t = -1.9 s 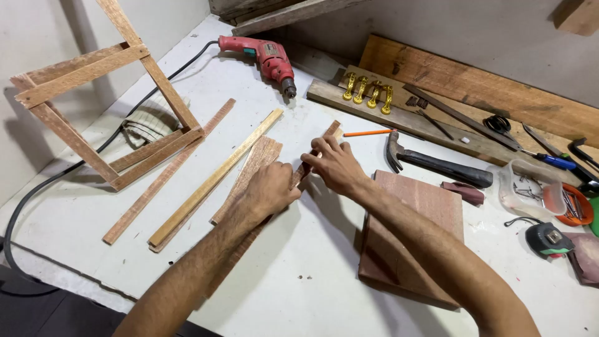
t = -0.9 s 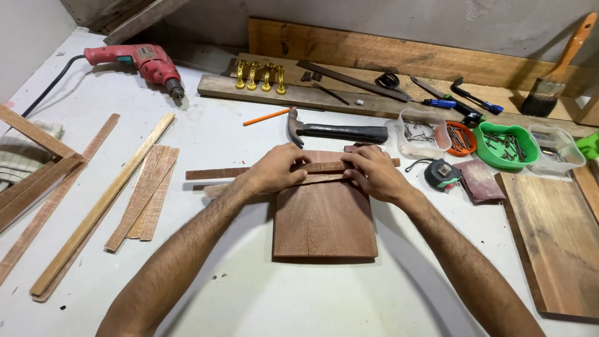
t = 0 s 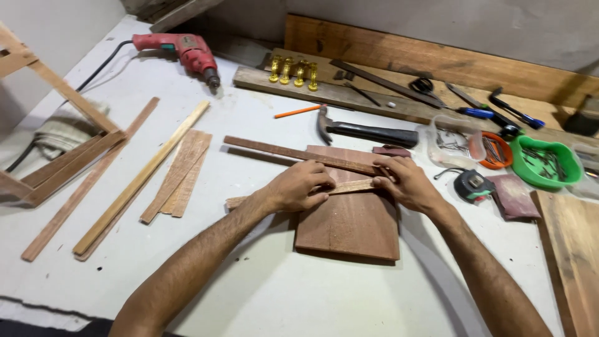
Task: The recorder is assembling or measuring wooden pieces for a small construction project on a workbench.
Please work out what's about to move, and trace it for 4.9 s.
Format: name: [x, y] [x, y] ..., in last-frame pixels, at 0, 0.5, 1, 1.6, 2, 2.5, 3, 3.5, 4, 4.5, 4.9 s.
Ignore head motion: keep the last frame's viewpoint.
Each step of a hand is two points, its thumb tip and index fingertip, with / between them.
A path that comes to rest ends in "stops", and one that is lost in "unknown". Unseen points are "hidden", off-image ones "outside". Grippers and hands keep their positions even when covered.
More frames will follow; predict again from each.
dark brown wooden strip: [309, 156] [299, 166] [302, 175] [149, 139] [129, 160] stops
light brown wooden strip: [314, 193] [284, 199] [292, 204] [292, 204] [292, 204] [292, 204] [292, 204] [315, 203] [320, 222] [318, 216] [314, 212]
pale yellow wooden strip: [144, 175] [144, 175] [144, 175] [144, 175] [140, 178] [173, 146] [305, 154] [334, 156] [334, 156] [328, 151] [320, 148]
left hand: [327, 197]/[330, 188] [293, 207]/[293, 195] [270, 185]/[270, 169] [136, 162]/[125, 155] [118, 179]/[105, 173] [168, 164]/[163, 149] [289, 162]/[289, 148] [333, 218]/[332, 200] [337, 225]/[333, 208] [334, 180]/[331, 147] [330, 176]/[325, 140]
right hand: [375, 182]/[376, 164] [368, 178]/[368, 176] [317, 181]/[318, 174] [187, 155]/[181, 149] [164, 172]/[152, 162] [195, 138]/[183, 139] [326, 164]/[322, 149] [358, 183]/[359, 170] [370, 227]/[371, 211] [382, 192]/[389, 189] [377, 184]/[385, 181]

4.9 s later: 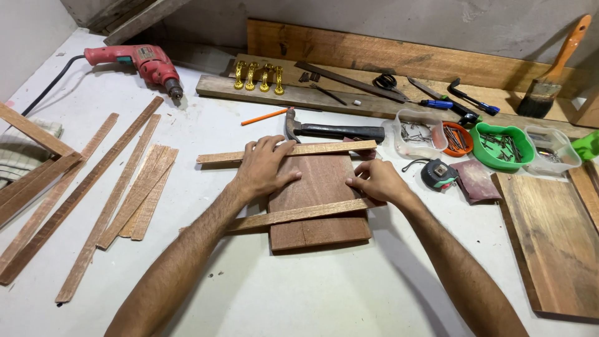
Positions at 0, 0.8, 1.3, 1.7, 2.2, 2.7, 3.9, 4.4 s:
light brown wooden strip: [285, 216] [284, 212] [292, 167] [286, 167] [258, 178] [255, 180] [100, 206] [77, 224]
pale yellow wooden strip: [287, 152] [290, 152] [287, 153] [282, 159] [256, 170] [253, 172] [243, 175] [243, 175]
pinkish wooden strip: [58, 190] [58, 190] [58, 190] [58, 190] [58, 190] [58, 190] [58, 190] [60, 202]
left hand: [301, 179]/[293, 143] [305, 218]/[296, 206] [313, 175]/[309, 148] [308, 174]/[303, 155] [286, 178]/[286, 160] [288, 180]/[288, 160] [141, 184]/[128, 181] [68, 202]/[43, 195]
right hand: [348, 182]/[355, 178] [353, 219]/[351, 207] [356, 173]/[359, 158] [354, 174]/[359, 145] [335, 173]/[344, 144] [341, 172]/[345, 157] [190, 149]/[180, 140] [128, 192]/[118, 181]

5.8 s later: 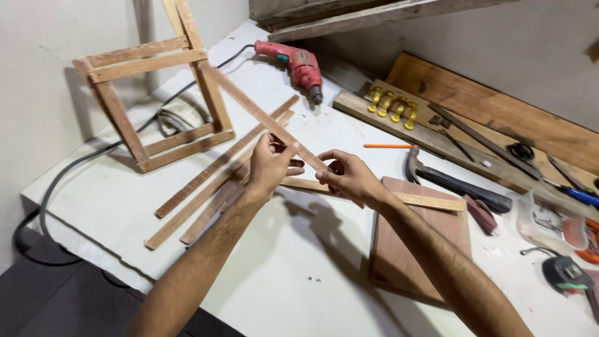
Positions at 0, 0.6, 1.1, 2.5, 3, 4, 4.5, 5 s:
pale yellow wooden strip: [373, 195] [373, 195] [379, 195] [365, 195] [358, 196] [376, 198] [368, 206] [369, 203]
pinkish wooden strip: [276, 129] [355, 218] [365, 224] [367, 228] [367, 228] [367, 228] [366, 216] [366, 213]
orange pencil: [389, 146] [389, 146] [389, 146] [389, 146] [400, 144] [453, 199] [481, 242] [479, 252]
left hand: [297, 141]/[289, 141] [378, 233]/[376, 217] [422, 236]/[428, 200] [420, 200]/[419, 183] [400, 151]/[399, 142] [446, 224]/[444, 178] [422, 234]/[423, 211] [429, 235]/[431, 213]
right hand: [315, 174]/[313, 164] [411, 237]/[405, 222] [476, 225]/[482, 209] [474, 205]/[475, 193] [450, 165]/[450, 157] [470, 199]/[467, 198] [455, 245]/[465, 224] [459, 243]/[467, 231]

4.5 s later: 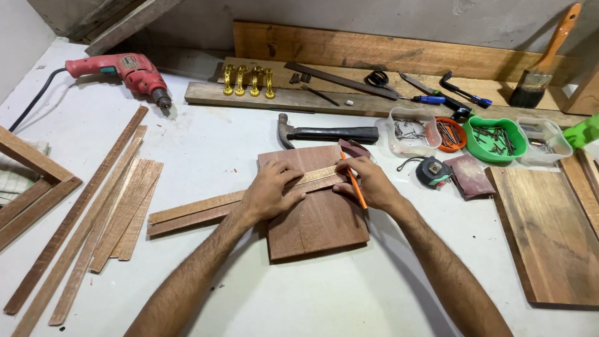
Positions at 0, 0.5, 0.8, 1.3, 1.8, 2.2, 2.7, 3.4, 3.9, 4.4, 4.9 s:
pale yellow wooden strip: [248, 195] [249, 191] [249, 190] [249, 191] [251, 192] [250, 197] [251, 194] [256, 193] [255, 195] [268, 189] [268, 189]
pinkish wooden strip: [249, 206] [249, 202] [249, 200] [249, 201] [252, 202] [250, 209] [251, 205] [257, 204] [256, 206] [271, 198] [271, 198]
orange pencil: [354, 181] [358, 188] [355, 189] [352, 190] [341, 194] [339, 193] [346, 189] [361, 183] [379, 169] [388, 101] [376, 88]
left hand: [304, 197]/[299, 175] [311, 195]/[307, 173] [312, 195]/[307, 172] [315, 190]/[309, 170] [315, 189]/[311, 169] [317, 191]/[314, 171] [318, 190]/[313, 169] [318, 190]/[311, 167] [322, 164]/[313, 153] [351, 109]/[352, 98] [357, 95]/[358, 85]
right hand: [334, 193]/[337, 171] [339, 189]/[343, 175] [339, 186]/[342, 174] [340, 185]/[341, 176] [340, 179]/[348, 166] [339, 180]/[347, 167] [343, 178]/[350, 165] [355, 174]/[358, 160] [362, 157]/[366, 146] [376, 99]/[378, 91] [375, 91]/[371, 76]

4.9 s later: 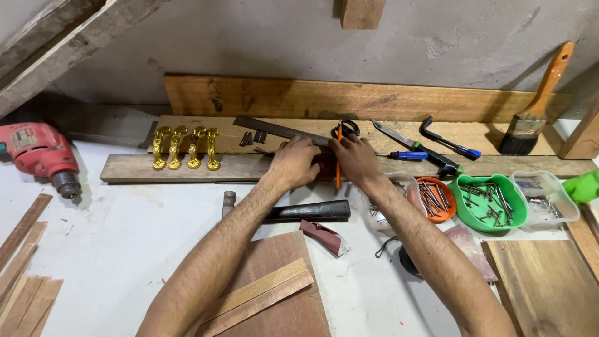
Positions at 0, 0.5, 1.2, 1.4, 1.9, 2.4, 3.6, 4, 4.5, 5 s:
pale yellow wooden strip: [225, 304] [225, 304] [225, 304] [225, 304] [182, 317] [172, 309] [169, 331] outside outside outside
pinkish wooden strip: [232, 316] [232, 316] [232, 316] [232, 316] outside [171, 332] outside outside outside outside
orange pencil: [339, 154] [335, 157] [379, 210] [384, 274] [359, 319] [357, 325] [326, 314] [318, 292] stops
steel ruler: [299, 136] [300, 139] [308, 165] [303, 223] outside outside outside outside outside outside
left hand: [316, 168]/[317, 154] [319, 167]/[316, 158] [295, 187]/[288, 159] [274, 219]/[279, 204] [291, 292]/[300, 263] [285, 279]/[280, 272] [272, 273]/[272, 280] [278, 279]/[276, 279] [286, 273]/[285, 265] [292, 262]/[305, 261]
right hand: [338, 156]/[333, 140] [336, 155]/[332, 140] [366, 202]/[364, 190] [369, 265]/[363, 250] [329, 317]/[323, 294] [331, 324]/[327, 302] [300, 316]/[313, 288] [297, 292]/[307, 267] stops

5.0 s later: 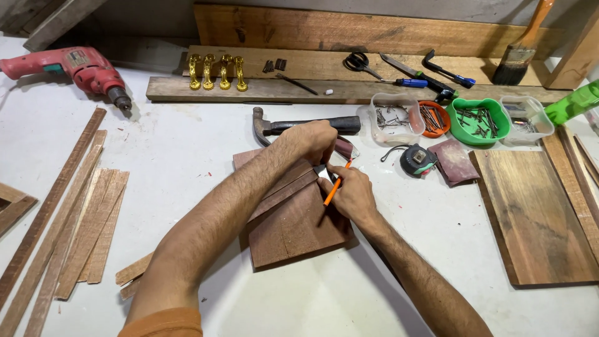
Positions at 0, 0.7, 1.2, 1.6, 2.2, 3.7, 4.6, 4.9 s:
orange pencil: [338, 183] [347, 191] [339, 183] [332, 181] [338, 179] [341, 187] stops
steel ruler: [365, 229] [358, 215] [356, 221] [354, 219] [358, 229] [362, 236] stops
left hand: [314, 162]/[324, 162] [315, 165]/[326, 164] [315, 166]/[327, 164] [315, 167]/[327, 163] [316, 168]/[325, 164] [310, 166]/[325, 168] [302, 165]/[327, 167] [302, 170]/[327, 169]
right hand: [320, 182]/[329, 167] [330, 176]/[343, 153] [321, 172]/[323, 169] [316, 171]/[317, 167] [320, 169]/[321, 169] [321, 178]/[322, 179] [317, 195]/[326, 186] [317, 189]/[324, 181]

